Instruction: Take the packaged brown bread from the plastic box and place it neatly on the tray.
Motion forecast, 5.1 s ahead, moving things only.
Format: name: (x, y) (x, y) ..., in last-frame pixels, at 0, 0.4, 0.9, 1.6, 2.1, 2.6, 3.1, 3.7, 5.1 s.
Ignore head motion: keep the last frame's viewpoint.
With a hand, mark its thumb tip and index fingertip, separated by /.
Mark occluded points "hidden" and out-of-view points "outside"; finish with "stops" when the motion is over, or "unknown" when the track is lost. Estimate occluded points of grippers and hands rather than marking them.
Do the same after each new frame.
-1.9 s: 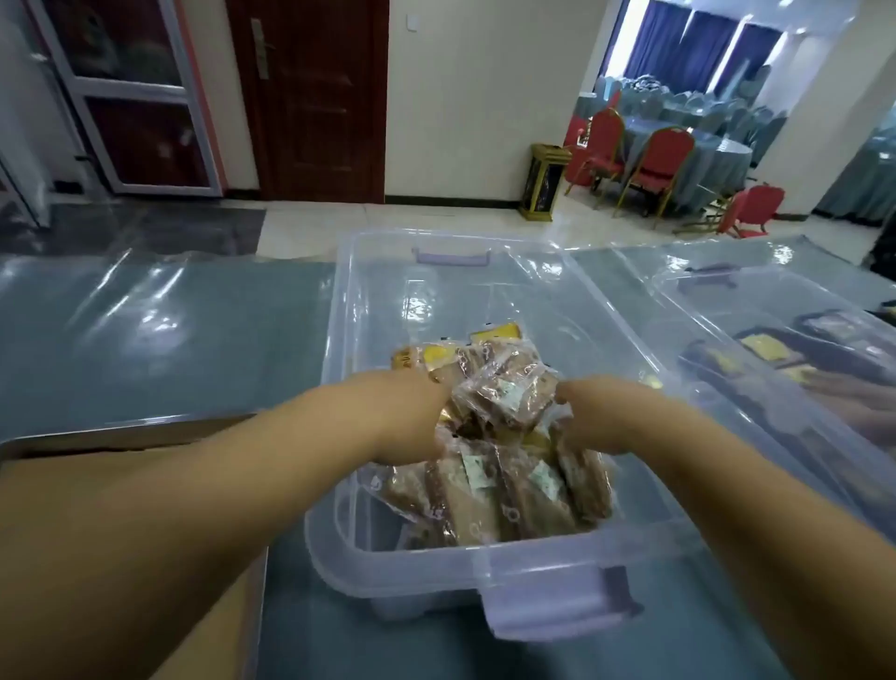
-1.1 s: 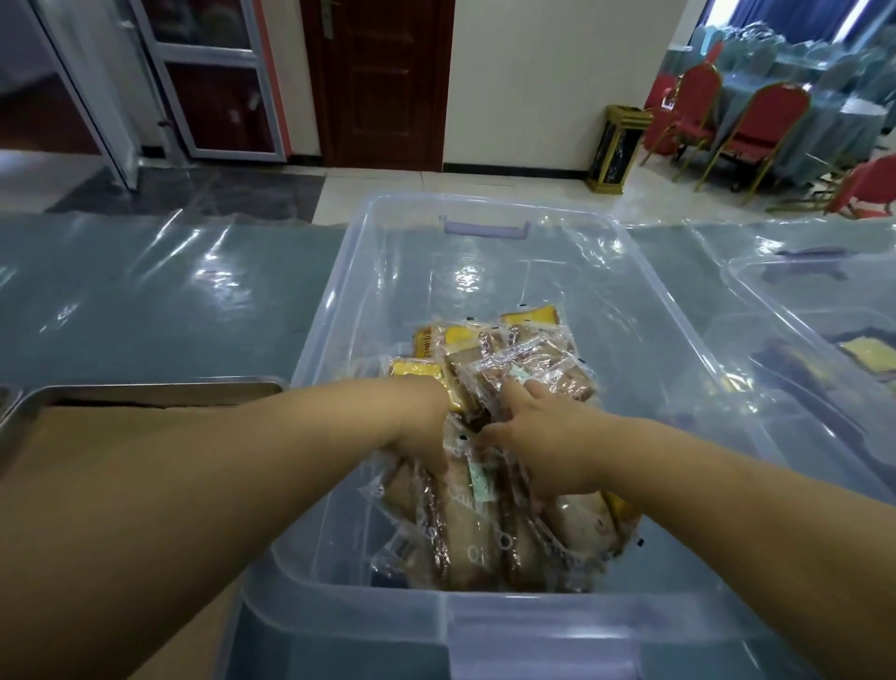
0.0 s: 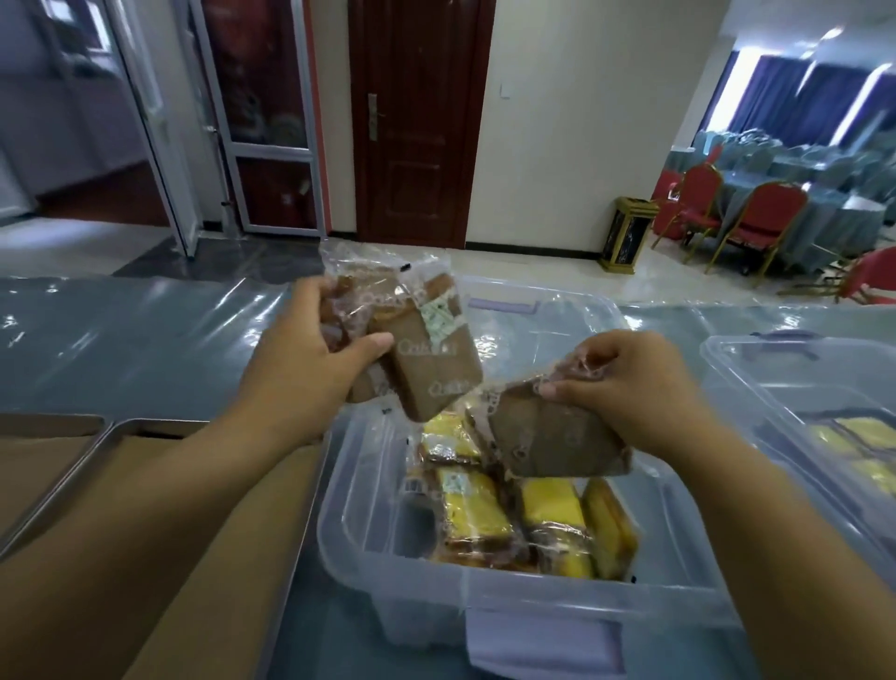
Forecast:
bunch of packaged brown bread: (406, 334) (86, 374) outside (151, 508) (174, 500) (248, 454) (255, 466) stops
bunch of packaged brown bread: (556, 429) (331, 358) (54, 520) (189, 495) (204, 493) (289, 454) (295, 460) stops
bunch of packaged brown bread: (501, 409) (501, 409) (501, 409) (501, 409) (501, 409) (501, 409) (501, 409) (501, 409) (497, 427)
left hand: (390, 331)/(357, 283) (64, 378)/(9, 349) outside (177, 472)/(177, 442) (192, 565)/(169, 479) (257, 491)/(265, 438) (183, 545)/(193, 513) (170, 525)/(186, 488) (507, 398)/(476, 403)
right hand: (535, 387)/(559, 376) (353, 316)/(388, 311) (86, 471)/(117, 472) (180, 518)/(195, 498) (196, 550)/(211, 479) (283, 481)/(306, 449) (233, 528)/(255, 479) (227, 553)/(236, 488) (582, 396)/(574, 393)

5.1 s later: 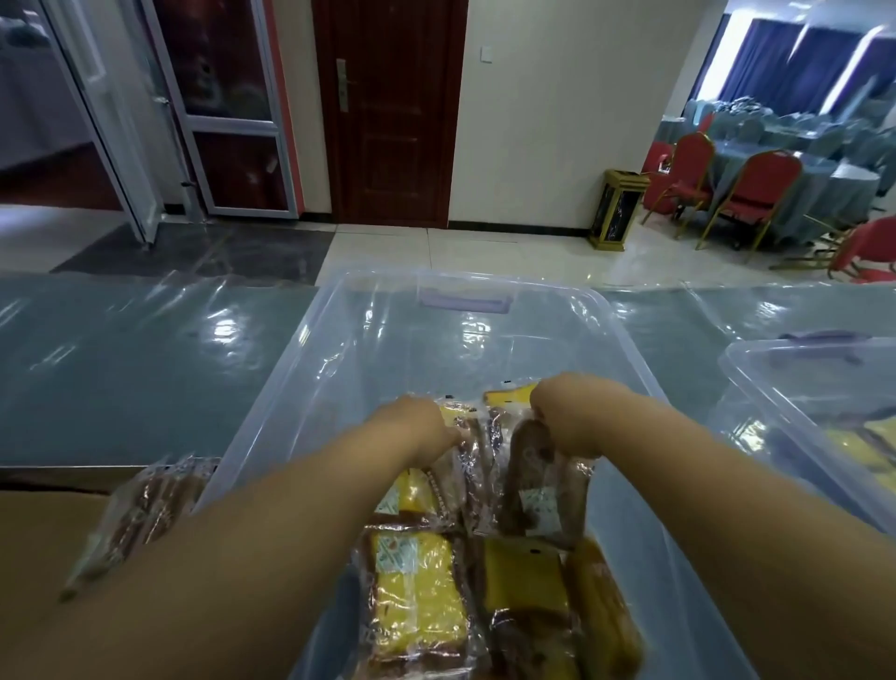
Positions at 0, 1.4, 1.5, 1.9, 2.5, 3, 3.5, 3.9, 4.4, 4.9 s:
bunch of packaged brown bread: (455, 470) (369, 417) (287, 409) outside outside outside outside (4, 510) outside outside
bunch of packaged brown bread: (539, 477) (529, 462) (489, 451) outside outside outside (27, 539) (71, 508) stops
left hand: (469, 430)/(431, 434) (331, 409)/(315, 333) (229, 403)/(180, 312) outside outside outside outside outside/(5, 515) outside outside
right hand: (566, 430)/(556, 425) (533, 427)/(541, 395) (493, 432)/(516, 380) unknown

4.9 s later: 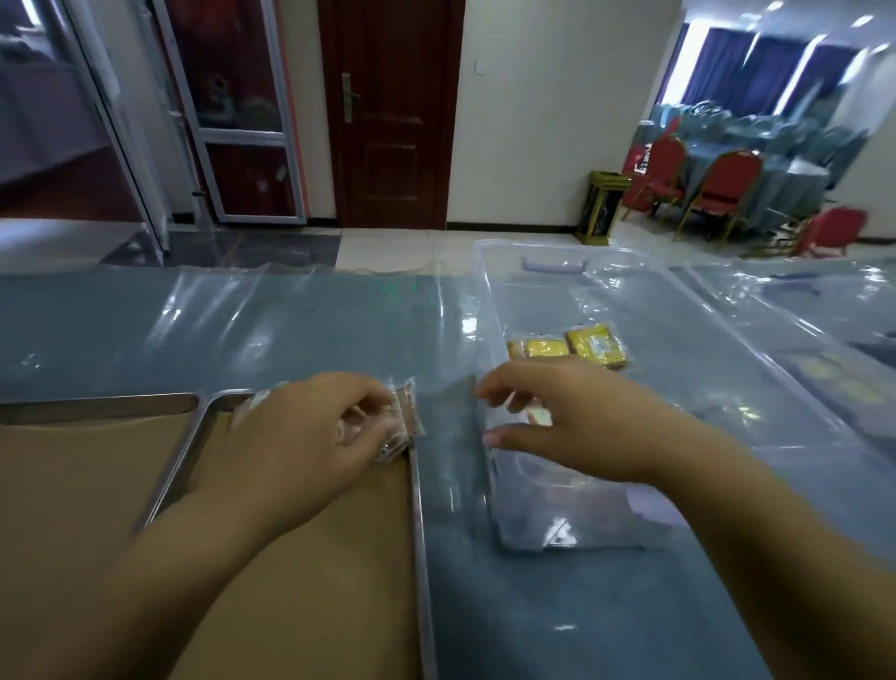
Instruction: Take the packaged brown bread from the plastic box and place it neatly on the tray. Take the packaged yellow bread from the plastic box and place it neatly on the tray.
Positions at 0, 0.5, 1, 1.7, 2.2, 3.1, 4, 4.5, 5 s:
bunch of packaged yellow bread: (575, 427) (575, 427) (577, 431) (583, 445) (547, 376) (537, 401) (568, 294) (310, 416) outside
bunch of packaged yellow bread: (621, 417) (621, 417) (621, 419) (632, 426) (639, 394) (598, 367) (623, 298) (453, 359) (144, 584)
left hand: (400, 423)/(398, 411) (614, 375)/(594, 358) (583, 428)/(550, 411) (592, 458)/(549, 424) (533, 343)/(532, 343) (537, 381)/(530, 336) (567, 286)/(546, 266) (287, 418)/(246, 397) outside
right hand: (478, 436)/(465, 390) (644, 391)/(626, 362) (615, 412)/(600, 378) (614, 405)/(609, 379) (633, 364)/(627, 346) (590, 341)/(580, 328) (624, 279)/(641, 258) (457, 338)/(501, 312) (119, 562)/(196, 434)

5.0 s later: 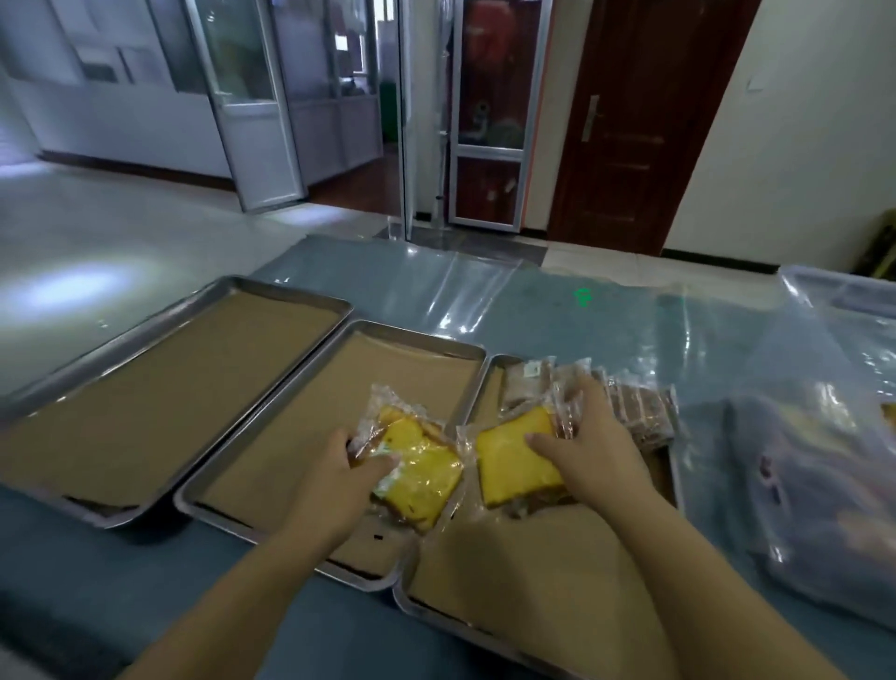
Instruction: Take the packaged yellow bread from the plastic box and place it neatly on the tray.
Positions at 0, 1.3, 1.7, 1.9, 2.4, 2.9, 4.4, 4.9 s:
bunch of packaged yellow bread: (416, 467) (422, 371) (432, 353) (433, 350) (426, 359) stops
bunch of packaged yellow bread: (518, 456) (458, 374) (463, 361) stops
left hand: (399, 454)/(376, 452) (420, 405)/(423, 370) (429, 379)/(434, 351) (426, 382)/(434, 350) (420, 395)/(425, 372) (576, 454)/(570, 420) outside (881, 433)/(851, 411)
right hand: (525, 431)/(575, 365) (438, 403)/(463, 373) (449, 384)/(470, 359) (453, 381)/(473, 361) (498, 399)/(506, 378) (665, 466)/(668, 430) outside outside

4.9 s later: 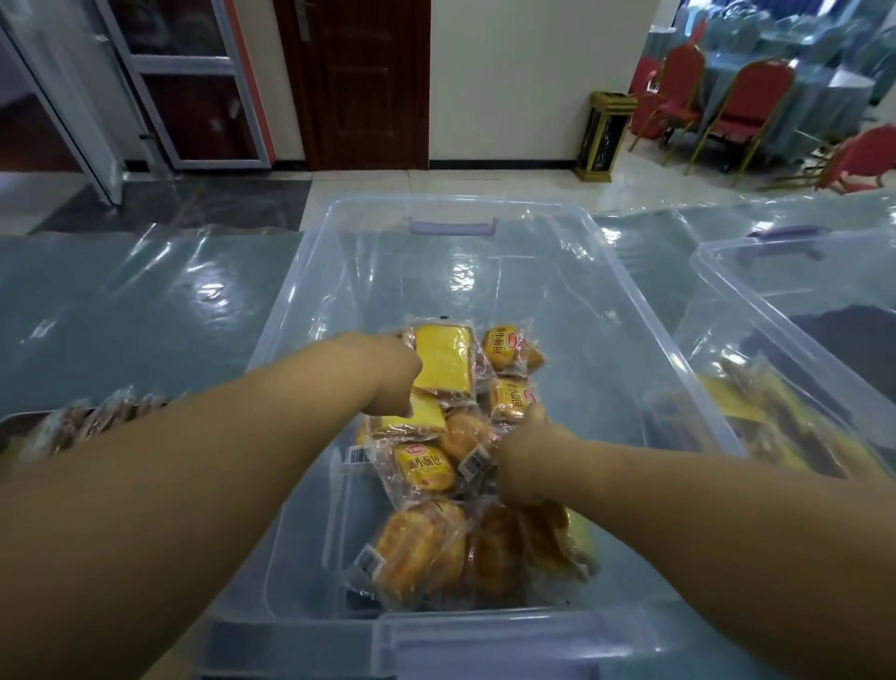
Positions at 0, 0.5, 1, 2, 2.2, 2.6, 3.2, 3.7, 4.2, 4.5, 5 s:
bunch of packaged yellow bread: (442, 359) (438, 351) (435, 364) (402, 414) (411, 367) (271, 285) outside outside outside outside outside
bunch of packaged yellow bread: (560, 530) (539, 382) (519, 339) (519, 373) (517, 351) (463, 265) outside outside outside outside outside
left hand: (415, 409)/(402, 381) (409, 369)/(402, 355) (443, 359)/(427, 324) (410, 400)/(399, 349) (421, 358)/(399, 311) (243, 293)/(157, 238) unknown
right hand: (506, 478)/(515, 457) (525, 338)/(521, 324) (525, 296)/(512, 286) (522, 324)/(506, 311) (525, 304)/(511, 293) (482, 222)/(481, 166) unknown

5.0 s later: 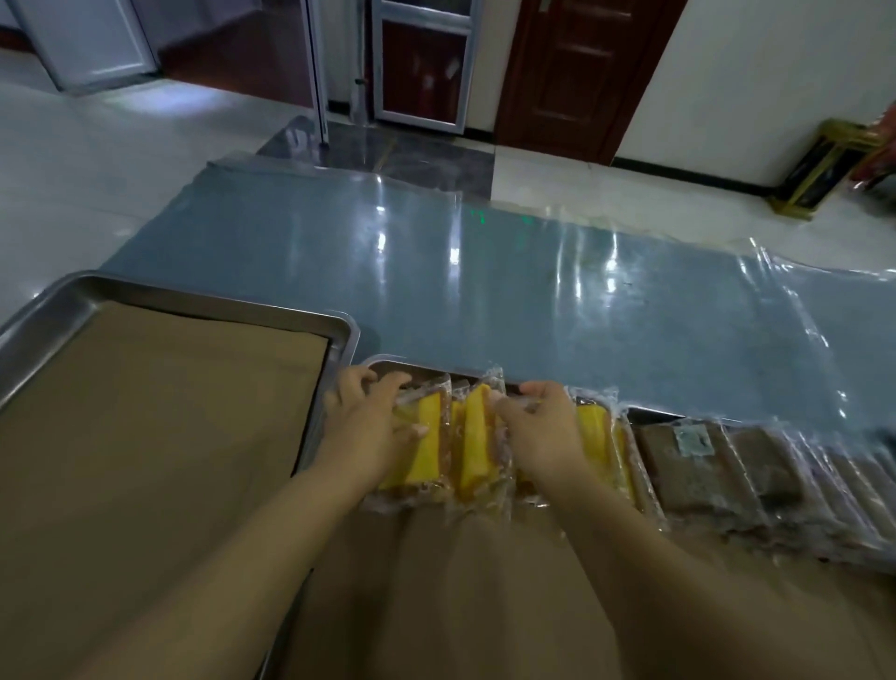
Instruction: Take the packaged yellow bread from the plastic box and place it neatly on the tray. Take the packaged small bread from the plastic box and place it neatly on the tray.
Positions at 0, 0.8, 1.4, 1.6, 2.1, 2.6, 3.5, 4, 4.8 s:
bunch of packaged yellow bread: (420, 442) (425, 412) (409, 405) (409, 405) (409, 405) (409, 405) hidden hidden hidden
left hand: (422, 422)/(413, 377) (427, 460)/(426, 403) (477, 591)/(476, 525) outside/(575, 611) outside outside outside unknown
right hand: (494, 391)/(519, 382) (480, 434)/(502, 400) (620, 583)/(628, 540) outside/(738, 620) outside outside outside unknown

